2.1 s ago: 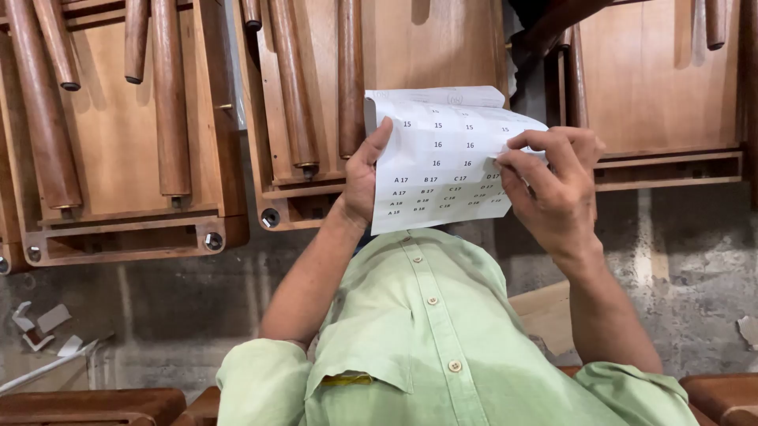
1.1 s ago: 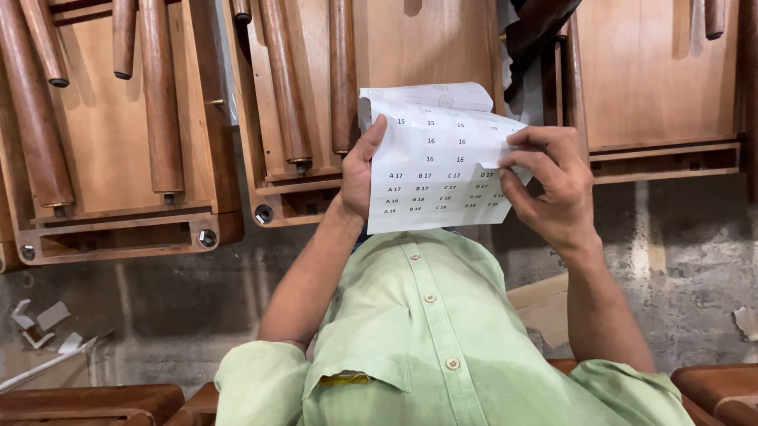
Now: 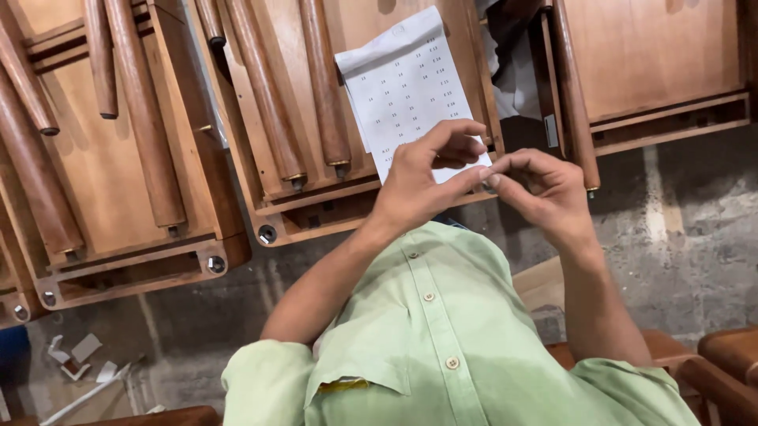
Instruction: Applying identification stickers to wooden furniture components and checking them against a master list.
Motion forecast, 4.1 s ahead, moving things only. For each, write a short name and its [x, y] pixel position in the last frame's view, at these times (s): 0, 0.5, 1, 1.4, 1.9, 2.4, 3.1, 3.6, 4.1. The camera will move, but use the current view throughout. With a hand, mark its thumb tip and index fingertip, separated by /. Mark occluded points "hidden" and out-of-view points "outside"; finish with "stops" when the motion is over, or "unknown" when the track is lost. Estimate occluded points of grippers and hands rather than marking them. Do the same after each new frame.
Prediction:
small white label sticker: [488, 182] [482, 158] [493, 167] [501, 176] [504, 179] [520, 181] [521, 195] hidden hidden
left hand: [484, 172]/[480, 131] [471, 150]/[459, 117] [483, 164]/[471, 125] [496, 171]/[470, 133] [492, 171]/[456, 147] [479, 168]/[444, 151] [314, 269]/[322, 262] [325, 251]/[323, 243] [315, 230]/[314, 232]
right hand: [495, 178]/[494, 167] [537, 188]/[533, 177] [536, 215]/[536, 207] [510, 186]/[511, 168] [511, 179]/[511, 172] [529, 179]/[528, 171] [532, 194]/[530, 193] unknown

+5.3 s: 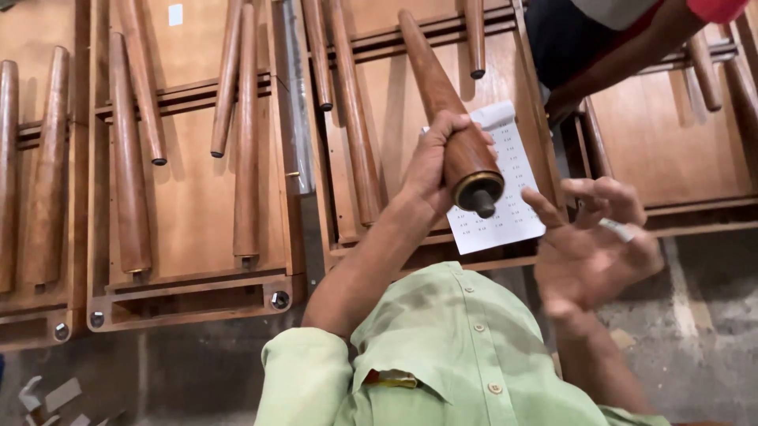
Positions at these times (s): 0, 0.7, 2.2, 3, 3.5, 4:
tapered wooden table leg: [448, 116] [449, 115] [459, 107] [435, 90] [433, 108] [435, 102]
small white label sticker: [616, 230] [557, 232] [507, 189] hidden hidden [480, 185]
left hand: [466, 119]/[475, 125] [458, 102]/[484, 117] [472, 89]/[502, 107] [453, 93]/[480, 103] [452, 103]/[476, 115] [447, 105]/[470, 118]
right hand: [553, 291]/[618, 221] [489, 285]/[554, 232] [519, 191]/[511, 175] [473, 187]/[457, 148] [479, 195]/[456, 165] [493, 199]/[467, 160]

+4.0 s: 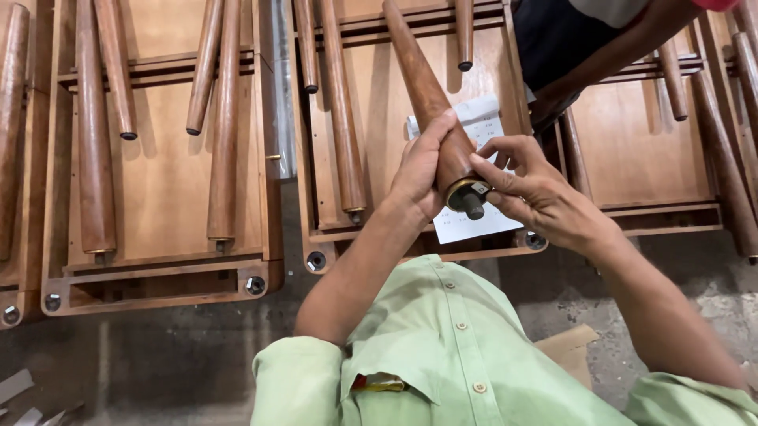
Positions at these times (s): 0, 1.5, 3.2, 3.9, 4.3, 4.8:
white printed sticker sheets: [471, 178] [471, 178] [471, 178] [471, 178] [425, 143] [438, 146]
tapered wooden table leg: [436, 109] [409, 92] [399, 92] stops
left hand: [446, 112]/[463, 126] [432, 184]/[392, 160] unknown
right hand: [490, 200]/[468, 163] [705, 272]/[698, 276] [736, 60]/[750, 33] [631, 188]/[623, 179] [624, 219]/[622, 209] [604, 238]/[603, 228]

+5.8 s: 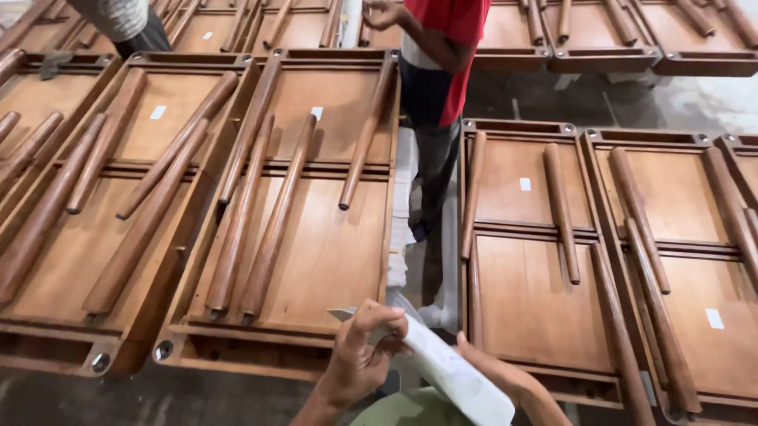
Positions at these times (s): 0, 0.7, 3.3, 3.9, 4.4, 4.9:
white printed sticker sheets: [448, 367] [552, 268] [562, 329] [558, 333] [589, 358] [620, 353]
left hand: [401, 337]/[397, 309] [416, 304]/[403, 276] unknown
right hand: [464, 331]/[436, 348] [594, 326]/[597, 289] [604, 349]/[610, 342] [622, 357]/[629, 352] [694, 358]/[692, 351] [701, 330]/[692, 333]

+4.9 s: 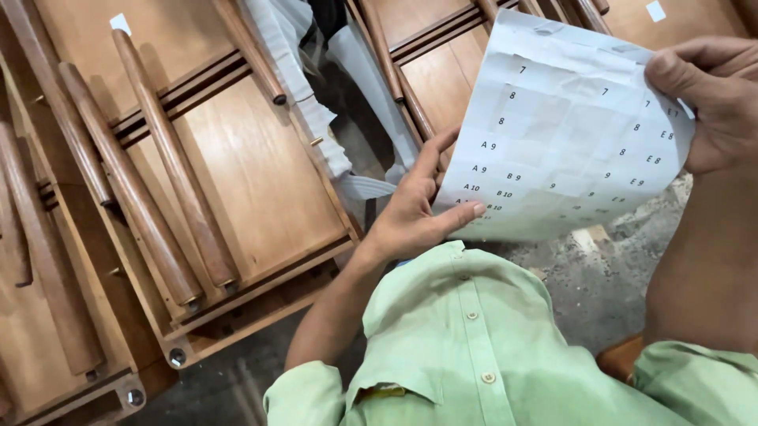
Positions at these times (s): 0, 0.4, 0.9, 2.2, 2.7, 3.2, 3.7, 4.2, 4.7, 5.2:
white printed sticker sheets: [566, 133] [516, 112] [534, 60] [515, 96] [493, 72] [505, 73] [505, 90] [495, 91] [505, 93] outside
small white label sticker: hidden hidden hidden hidden hidden hidden hidden hidden [501, 158] [581, 143]
left hand: [480, 209]/[463, 127] [454, 186]/[414, 102] [454, 163]/[395, 79] [480, 181]/[453, 110] [471, 182]/[455, 126] [467, 169]/[470, 125] [477, 175]/[480, 136] [481, 163]/[486, 118] [487, 159]/[479, 115] [466, 120]/[446, 95]
right hand: [659, 53]/[647, 64] [680, 85]/[645, 87] [527, 266]/[518, 272] [585, 146]/[594, 134] [481, 154]/[482, 126] [480, 161]/[479, 133] [492, 173]/[488, 142] [495, 165]/[498, 139] [511, 165]/[516, 150] [590, 144]/[602, 135]

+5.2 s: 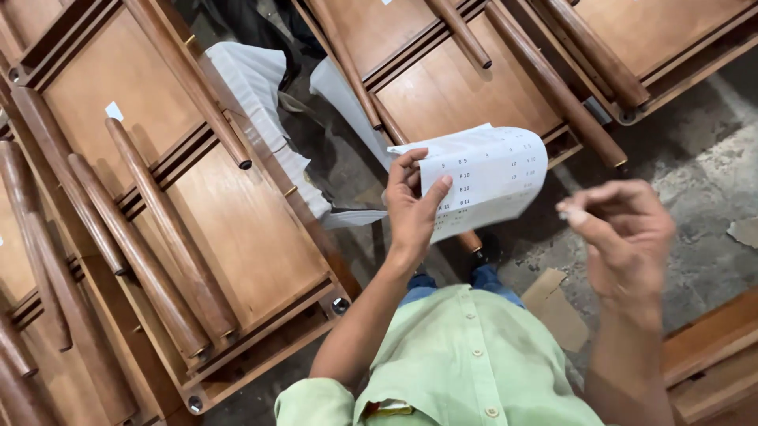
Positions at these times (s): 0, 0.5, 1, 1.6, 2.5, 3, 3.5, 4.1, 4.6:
white printed sticker sheets: [476, 180] [490, 166] [436, 182] [411, 199] stops
small white label sticker: [567, 213] [660, 248] [603, 249] [532, 263] [625, 242] [716, 258] [732, 267] [716, 198] [703, 196]
left hand: [449, 179]/[427, 152] [473, 169]/[457, 146] [408, 196]/[389, 182] [405, 259]/[402, 245] unknown
right hand: [577, 214]/[589, 206] [672, 253]/[678, 249] [615, 251]/[622, 241] [538, 263]/[546, 249] [628, 241]/[634, 229] [716, 260]/[731, 243] [741, 274]/outside [728, 200]/[734, 194] [712, 197]/[721, 194]

